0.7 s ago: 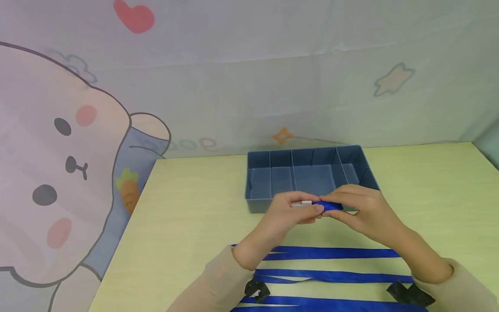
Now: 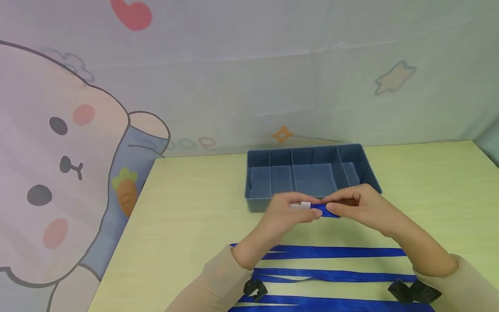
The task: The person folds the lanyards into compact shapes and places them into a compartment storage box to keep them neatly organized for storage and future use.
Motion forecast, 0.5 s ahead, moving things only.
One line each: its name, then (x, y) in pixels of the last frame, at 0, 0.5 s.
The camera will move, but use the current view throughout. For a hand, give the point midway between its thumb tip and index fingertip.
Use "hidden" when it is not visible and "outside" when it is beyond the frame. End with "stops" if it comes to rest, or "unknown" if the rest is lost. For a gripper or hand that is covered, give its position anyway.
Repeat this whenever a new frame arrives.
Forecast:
right hand: (318, 202) (319, 213)

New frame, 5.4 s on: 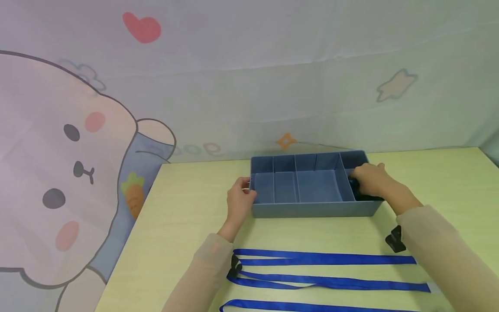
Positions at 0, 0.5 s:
right hand: (347, 184) (355, 174)

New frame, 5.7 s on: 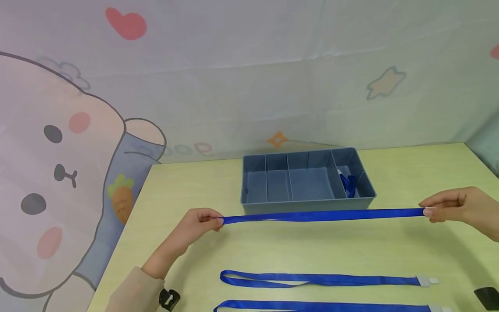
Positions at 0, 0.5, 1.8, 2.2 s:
blue lanyard with white clip: (325, 216) (329, 206) (327, 226) (326, 228)
left hand: (224, 218) (227, 209) (268, 201) (277, 200)
right hand: (410, 207) (411, 194) (378, 186) (364, 187)

